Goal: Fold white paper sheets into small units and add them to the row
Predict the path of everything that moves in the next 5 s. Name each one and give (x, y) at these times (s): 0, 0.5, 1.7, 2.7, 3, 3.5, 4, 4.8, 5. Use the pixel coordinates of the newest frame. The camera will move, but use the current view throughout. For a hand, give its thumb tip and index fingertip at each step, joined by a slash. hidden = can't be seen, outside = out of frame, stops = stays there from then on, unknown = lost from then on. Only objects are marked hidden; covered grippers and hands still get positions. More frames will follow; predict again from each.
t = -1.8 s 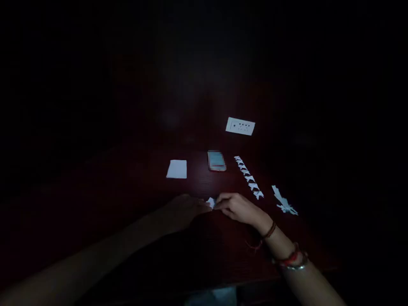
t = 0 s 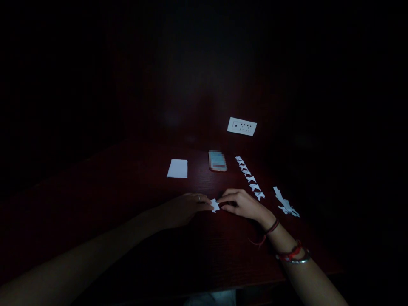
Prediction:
left hand: (196, 210)/(215, 210) (196, 210)/(216, 207) (201, 206)/(215, 202) (197, 207)/(213, 202) (197, 207)/(213, 202) (196, 210)/(216, 205) (198, 212)/(217, 208) (199, 209)/(217, 207) (194, 208)/(214, 207)
right hand: (224, 207)/(215, 203) (222, 208)/(215, 204) (217, 205)/(216, 201) (222, 208)/(215, 203) (222, 207)/(219, 206) (219, 200)/(217, 202) (217, 200)/(217, 202) (218, 198)/(217, 200) (223, 202)/(217, 203)

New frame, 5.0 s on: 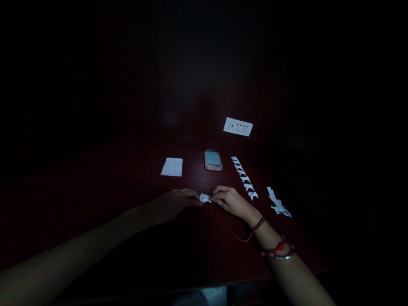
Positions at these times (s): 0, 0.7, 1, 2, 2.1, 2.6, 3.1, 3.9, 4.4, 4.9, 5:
left hand: (185, 207)/(205, 206) (186, 204)/(204, 205) (186, 205)/(203, 205) (187, 208)/(207, 207) (188, 208)/(207, 208) (187, 208)/(207, 207) (187, 210)/(207, 206) (194, 209)/(207, 207) stops
right hand: (215, 201)/(209, 202) (213, 205)/(207, 204) (215, 206)/(209, 206) (209, 197)/(207, 193) (209, 198)/(206, 193) (211, 198)/(205, 199) (213, 202)/(204, 205) (210, 204)/(206, 205) (212, 206)/(210, 209) (214, 207)/(211, 206) (214, 207)/(212, 206)

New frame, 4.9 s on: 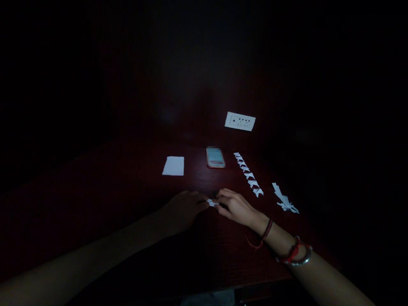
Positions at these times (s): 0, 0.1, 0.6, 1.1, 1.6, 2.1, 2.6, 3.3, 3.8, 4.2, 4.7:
small folded white paper unit: (212, 202) (211, 202) (213, 204) (213, 202) (215, 203) (214, 205) (214, 201) (220, 197) (224, 200) (261, 196) (263, 202)
left hand: (199, 211)/(214, 206) (199, 211)/(213, 206) (200, 210)/(212, 207) (187, 192)/(201, 189) (188, 192)/(198, 191) (189, 192)/(198, 193) (189, 192)/(198, 193) (190, 192)/(199, 193) (190, 192)/(200, 193) (221, 202)/(229, 201) (240, 196)/(244, 196)
right hand: (218, 206)/(215, 206) (217, 207)/(215, 206) (218, 208)/(219, 205) (220, 200)/(214, 195) (217, 192)/(211, 195) (219, 206)/(214, 203) (218, 207)/(215, 199) (224, 204)/(221, 196) (228, 204)/(226, 197) (266, 200)/(262, 195) (268, 205)/(263, 199)

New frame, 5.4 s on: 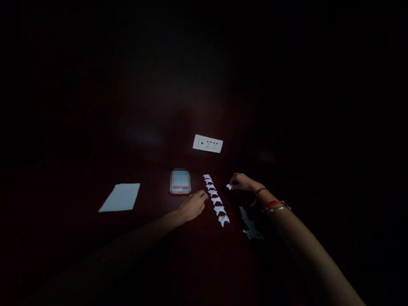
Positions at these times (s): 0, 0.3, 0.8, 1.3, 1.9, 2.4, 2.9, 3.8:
small folded white paper unit: (229, 186) (219, 179) (215, 178) stops
white paper sheet: (121, 197) (121, 197) (121, 197) (121, 197) (121, 197) (116, 200) (118, 198) (141, 236)
left hand: (203, 201)/(208, 200) (202, 198)/(205, 197) (202, 198)/(205, 194) (202, 198)/(204, 194) (181, 204)/(191, 195) (90, 217)/(99, 201) (90, 208)/(104, 196) (111, 259)/(130, 237)
right hand: (231, 188)/(230, 185) (223, 180)/(220, 179) (218, 178)/(215, 177) (218, 178)/(216, 177) (206, 192)/(204, 193) (108, 219)/(111, 201) (119, 203)/(120, 203) (155, 240)/(143, 242)

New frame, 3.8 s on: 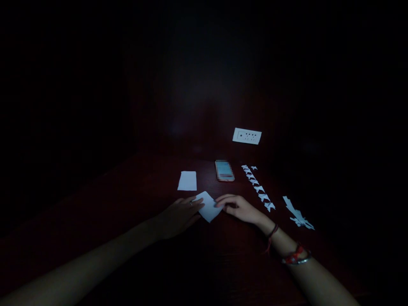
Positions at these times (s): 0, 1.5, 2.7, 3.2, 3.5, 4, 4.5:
white paper sheet: (208, 207) (222, 222) (219, 224) (219, 225) (219, 225) (219, 225) (222, 225)
left hand: (199, 217)/(206, 205) (206, 229)/(212, 213) (204, 223)/(211, 207) (203, 224)/(211, 209) (203, 224)/(211, 209) (203, 223)/(211, 211) (203, 220)/(211, 212)
right hand: (224, 210)/(217, 209) (223, 211)/(215, 208) (219, 217)/(212, 216) (218, 216)/(213, 216) (218, 217)/(213, 218) (222, 221)/(212, 216) (220, 223)/(213, 211)

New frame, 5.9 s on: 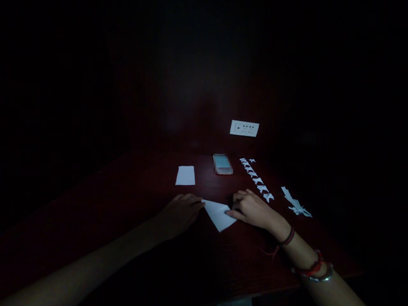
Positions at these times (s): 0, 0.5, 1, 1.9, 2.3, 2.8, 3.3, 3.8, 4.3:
white paper sheet: (219, 214) (215, 206) (215, 208) (211, 210) stops
left hand: (199, 213)/(207, 207) (209, 228)/(214, 223) (206, 217)/(213, 207) (198, 215)/(210, 201) (197, 218)/(211, 207) stops
right hand: (229, 215)/(233, 213) (223, 207)/(223, 198) (226, 206)/(219, 202) (228, 211)/(216, 208) (228, 213)/(217, 210) (229, 211)/(219, 211) (230, 214)/(221, 212) stops

